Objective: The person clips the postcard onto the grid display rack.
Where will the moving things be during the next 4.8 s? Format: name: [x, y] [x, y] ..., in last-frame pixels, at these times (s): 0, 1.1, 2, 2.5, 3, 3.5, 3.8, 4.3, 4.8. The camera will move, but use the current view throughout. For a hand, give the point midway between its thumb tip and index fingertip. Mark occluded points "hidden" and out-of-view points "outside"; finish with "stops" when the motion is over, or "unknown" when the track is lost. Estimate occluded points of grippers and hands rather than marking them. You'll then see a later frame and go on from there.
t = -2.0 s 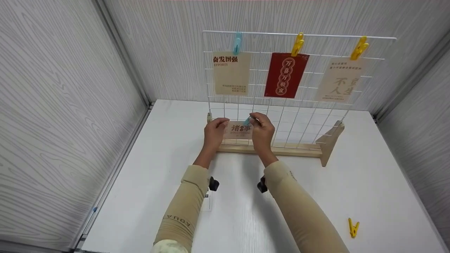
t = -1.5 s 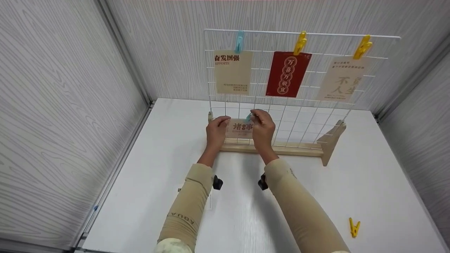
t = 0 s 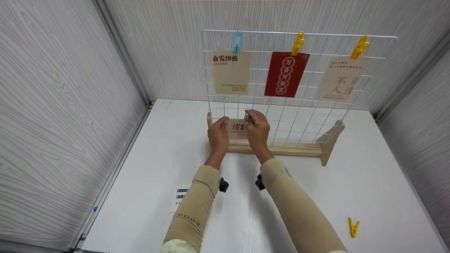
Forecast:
right hand: [243, 110] [243, 109] [244, 109] [242, 109] [244, 109] [272, 117] [284, 126] [292, 137] [306, 144]

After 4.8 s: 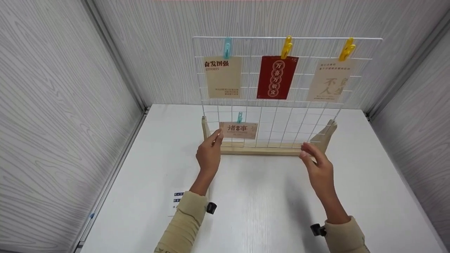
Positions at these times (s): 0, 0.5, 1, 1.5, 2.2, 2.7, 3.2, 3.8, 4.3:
white postcard with blue stripes: [182, 202] [182, 202] [182, 202] [182, 202] [191, 200] [192, 203] [200, 206] [204, 208] [206, 206]
yellow clothespin: [349, 226] [349, 226] [349, 226] [349, 226] [345, 217] [344, 219] [345, 219] [343, 217] [339, 215]
left hand: [218, 128] [213, 148] [196, 167] [175, 177] [178, 190] [177, 190] [177, 188] [181, 189] [186, 191]
right hand: [299, 145] [326, 169] [347, 192] [346, 208] [335, 210] [333, 215] [335, 213] [332, 209] [329, 208]

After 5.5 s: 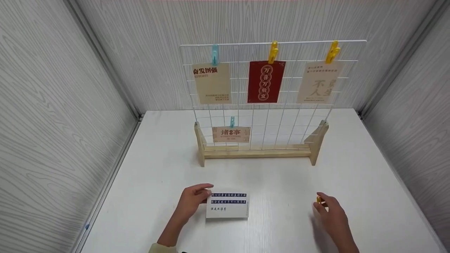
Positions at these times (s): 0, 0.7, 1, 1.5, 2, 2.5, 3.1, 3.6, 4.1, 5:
white postcard with blue stripes: [228, 204] [253, 193] [261, 190] [270, 182] [273, 173] [277, 163] [279, 152] [281, 143] [283, 138] [284, 136]
yellow clothespin: [320, 200] [308, 188] [306, 182] [305, 171] [303, 162] [302, 152] [298, 141] [296, 133] [294, 127] [290, 124]
left hand: [210, 184] [234, 176] [243, 172] [252, 165] [256, 157] [259, 149] [262, 138] [264, 130] [266, 125] [267, 123]
right hand: [313, 195] [303, 180] [299, 176] [299, 166] [299, 157] [297, 149] [293, 137] [293, 127] [291, 121] [288, 119]

